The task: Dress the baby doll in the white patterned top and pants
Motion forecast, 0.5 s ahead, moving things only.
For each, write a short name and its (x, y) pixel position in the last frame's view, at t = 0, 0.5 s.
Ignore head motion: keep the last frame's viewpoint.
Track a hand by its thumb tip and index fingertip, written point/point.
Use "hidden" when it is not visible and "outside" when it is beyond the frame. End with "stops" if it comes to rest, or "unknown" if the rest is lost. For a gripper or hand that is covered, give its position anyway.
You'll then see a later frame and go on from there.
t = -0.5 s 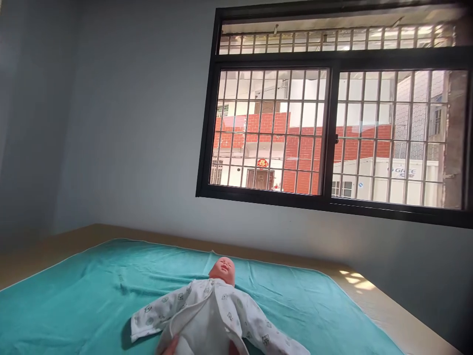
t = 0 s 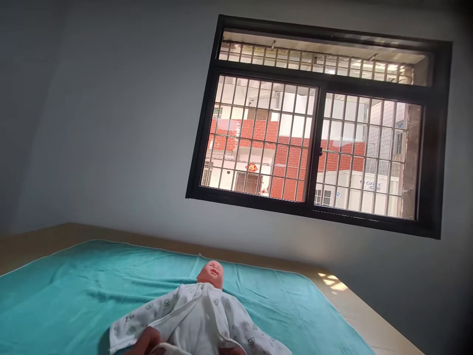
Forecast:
white patterned baby pants: (181, 351) outside
right hand: (219, 287)/(214, 289) outside/(227, 339)

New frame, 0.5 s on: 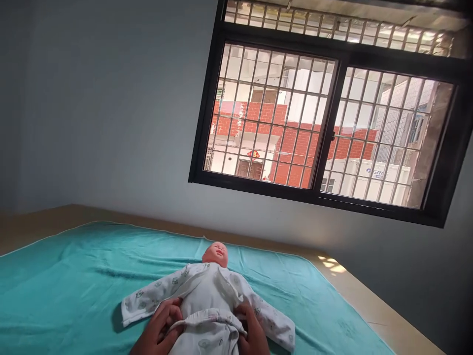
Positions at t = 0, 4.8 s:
white patterned baby pants: (207, 335) outside
left hand: (184, 319)/(181, 326) (185, 303)/(189, 277)

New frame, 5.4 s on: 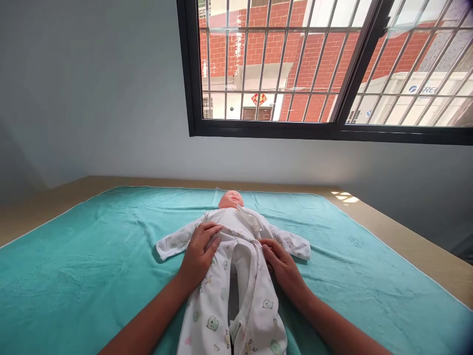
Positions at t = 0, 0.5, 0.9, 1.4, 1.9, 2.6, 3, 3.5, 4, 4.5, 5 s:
white patterned baby top: (233, 223) (234, 225) (237, 224) (234, 227) (243, 228) (235, 231) (246, 221) stops
left hand: (217, 238)/(223, 229) (234, 220)/(236, 223) (226, 215)/(226, 219) (189, 215)/(189, 215) (205, 231)/(198, 235) (170, 228)/(171, 224) (214, 238)/(217, 236) (235, 240)/(227, 246) (228, 249)/(225, 243) (222, 225)/(226, 227) (226, 229)/(217, 228)
right hand: (263, 249)/(257, 248) (239, 229)/(248, 235) (249, 225)/(251, 234) (256, 229)/(253, 220) (288, 217)/(285, 217) (275, 221)/(267, 219) (240, 242)/(246, 242) (238, 237)/(245, 243) (238, 251)/(239, 248) (240, 235)/(246, 237) (249, 244)/(266, 248)

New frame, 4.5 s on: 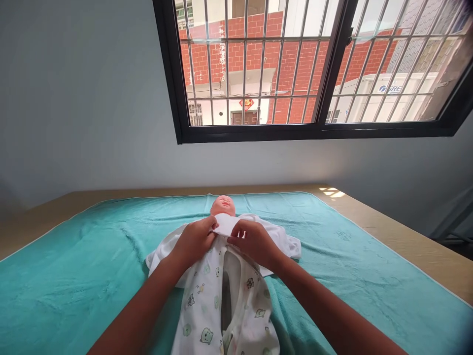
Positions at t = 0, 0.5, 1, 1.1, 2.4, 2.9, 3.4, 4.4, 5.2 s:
white patterned baby pants: (222, 298) (224, 297) (222, 295) (223, 295) (225, 284) (225, 276) stops
left hand: (212, 232)/(215, 233) (216, 236)/(207, 236) (217, 228)/(209, 233) (216, 232)/(209, 235) (206, 232)/(203, 239) (204, 238)/(204, 251) (201, 261)/(206, 258) (213, 255)/(208, 250) unknown
right hand: (230, 240)/(235, 242) (239, 248)/(256, 251) (246, 236)/(251, 242) (244, 233)/(248, 240) (239, 225)/(245, 232) (244, 238)/(247, 238) (245, 254)/(244, 240) (244, 256)/(232, 234) (240, 248)/(235, 242)

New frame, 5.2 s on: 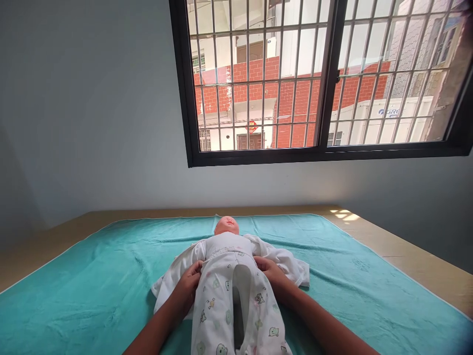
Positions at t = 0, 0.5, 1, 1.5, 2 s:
right hand: (247, 275)/(242, 268) (251, 269)/(248, 267) (253, 264)/(252, 261) (253, 257)/(248, 252) (247, 239)/(249, 247)

